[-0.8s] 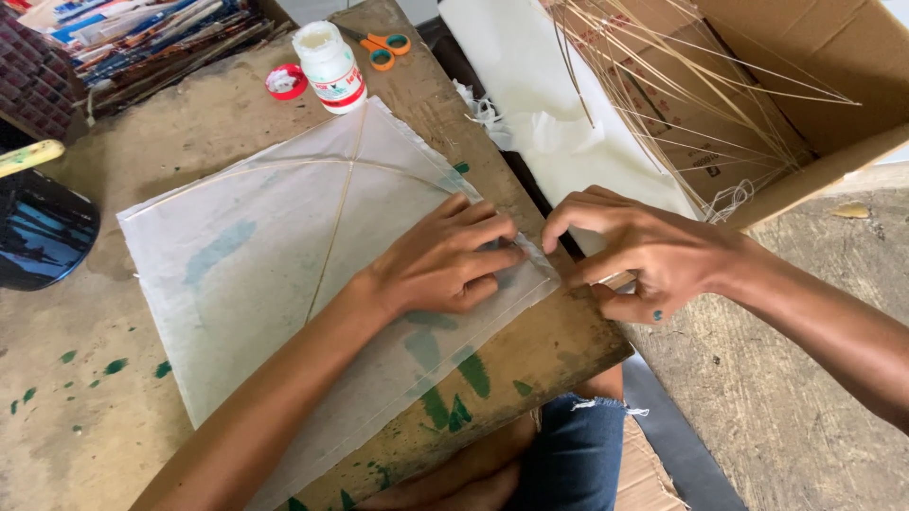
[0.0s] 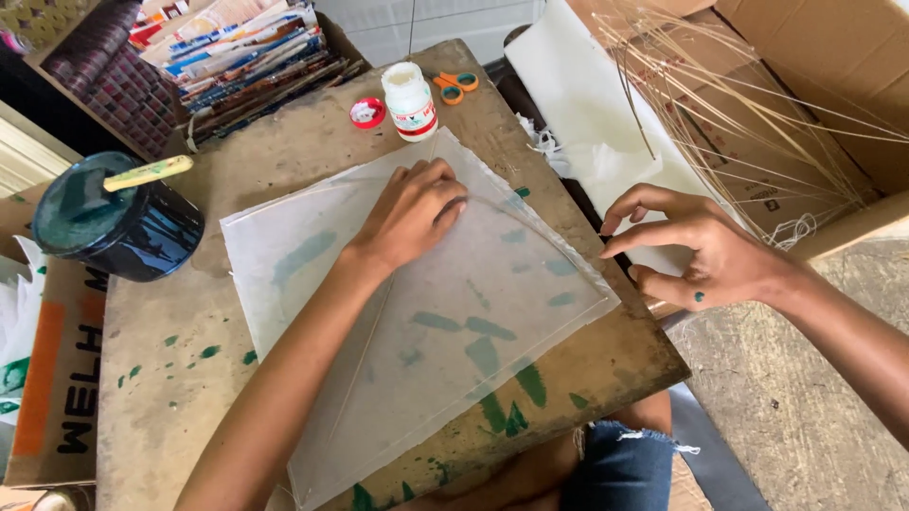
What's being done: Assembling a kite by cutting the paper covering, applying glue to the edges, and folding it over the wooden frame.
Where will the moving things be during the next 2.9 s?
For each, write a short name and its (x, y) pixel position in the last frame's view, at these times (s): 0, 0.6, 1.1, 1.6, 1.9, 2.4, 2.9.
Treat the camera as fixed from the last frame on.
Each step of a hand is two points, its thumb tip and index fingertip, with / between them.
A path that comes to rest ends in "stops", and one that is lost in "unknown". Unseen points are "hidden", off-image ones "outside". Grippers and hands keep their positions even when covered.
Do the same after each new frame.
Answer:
translucent white paper kite with bamboo frame: (405, 298) (424, 314) (406, 352) (404, 345) (401, 342) (397, 339) (394, 337)
left hand: (459, 204)/(459, 205) (443, 198)/(451, 210) (369, 242)/(368, 243) (392, 216)/(392, 206) (432, 185)/(440, 181) (446, 178)/(454, 175) (444, 177)/(447, 175)
right hand: (636, 281)/(606, 257) (587, 228)/(554, 222) (495, 200)/(462, 194) (470, 175)/(451, 166) (479, 164)/(463, 157) (482, 179)/(456, 163) (476, 183)/(456, 159)

